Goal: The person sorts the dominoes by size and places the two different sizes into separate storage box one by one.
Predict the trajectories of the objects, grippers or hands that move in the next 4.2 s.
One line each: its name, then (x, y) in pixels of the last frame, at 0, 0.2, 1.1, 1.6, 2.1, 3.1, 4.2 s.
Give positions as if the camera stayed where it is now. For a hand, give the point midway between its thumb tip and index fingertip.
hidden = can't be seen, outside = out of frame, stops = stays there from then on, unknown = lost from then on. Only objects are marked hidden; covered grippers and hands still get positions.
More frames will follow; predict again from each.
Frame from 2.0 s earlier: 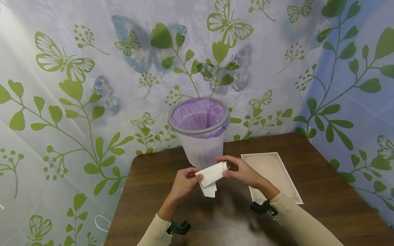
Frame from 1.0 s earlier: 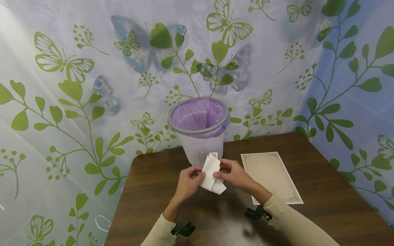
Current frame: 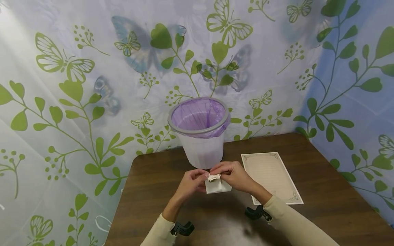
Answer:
folded white paper: (217, 184) (215, 183) (214, 180) (212, 178) (213, 180) (214, 179) (211, 174)

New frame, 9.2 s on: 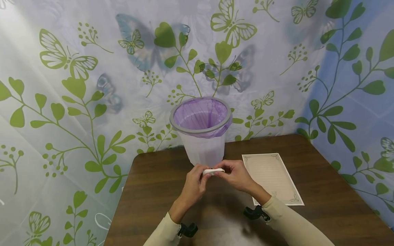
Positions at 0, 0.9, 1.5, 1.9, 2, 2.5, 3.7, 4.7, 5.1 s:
folded white paper: (213, 171) (213, 168) (214, 169) (214, 171) (213, 171) (211, 171) (211, 170) (204, 134) (202, 114)
left hand: (214, 173) (215, 173) (215, 171) (212, 168) (211, 168) (212, 171) (211, 170) (202, 135) (199, 116)
right hand: (217, 172) (218, 167) (217, 168) (215, 171) (215, 171) (217, 173) (217, 168) (211, 133) (208, 115)

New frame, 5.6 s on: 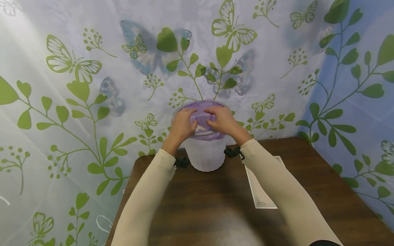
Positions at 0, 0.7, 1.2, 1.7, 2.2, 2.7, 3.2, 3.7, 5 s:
beige lined paper sheet with ornate border: (262, 189) (262, 189) (262, 189) (262, 189) (262, 189) (262, 189) (262, 189) (262, 189) (275, 170)
left hand: (200, 116) (203, 122) (212, 143) (231, 167) (241, 180) (252, 190) (260, 196) (261, 199) (257, 200)
right hand: (208, 116) (221, 116) (241, 126) (255, 137) (266, 146) (275, 152) (279, 159) (279, 162) (276, 155)

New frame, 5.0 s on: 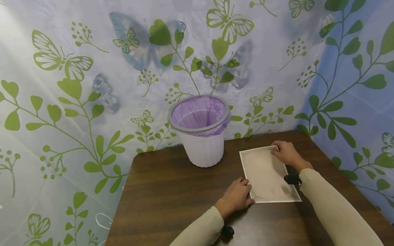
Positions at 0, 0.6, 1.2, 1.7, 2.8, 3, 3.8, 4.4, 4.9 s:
beige lined paper sheet with ornate border: (269, 174) (256, 173) (244, 171) (233, 173) (215, 175) (212, 172) (213, 180) (220, 186) (222, 189)
left hand: (256, 195) (239, 176) (227, 186) (214, 185) (204, 174) (207, 175) (209, 178) stops
right hand: (275, 150) (270, 148) (266, 148) (258, 150) (238, 178) (234, 182) (228, 171) stops

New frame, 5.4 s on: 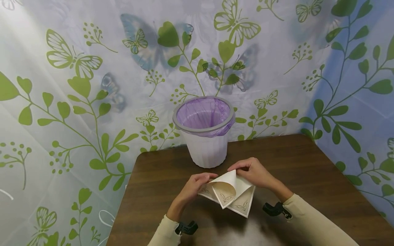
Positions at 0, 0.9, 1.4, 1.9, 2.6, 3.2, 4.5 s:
beige lined paper sheet with ornate border: (228, 191) (229, 185) (231, 194) (226, 195) (222, 187) (225, 188) (221, 182)
left hand: (216, 178) (220, 186) (224, 185) (227, 189) (221, 182) (222, 187) (220, 181)
right hand: (235, 171) (232, 168) (229, 176) stops

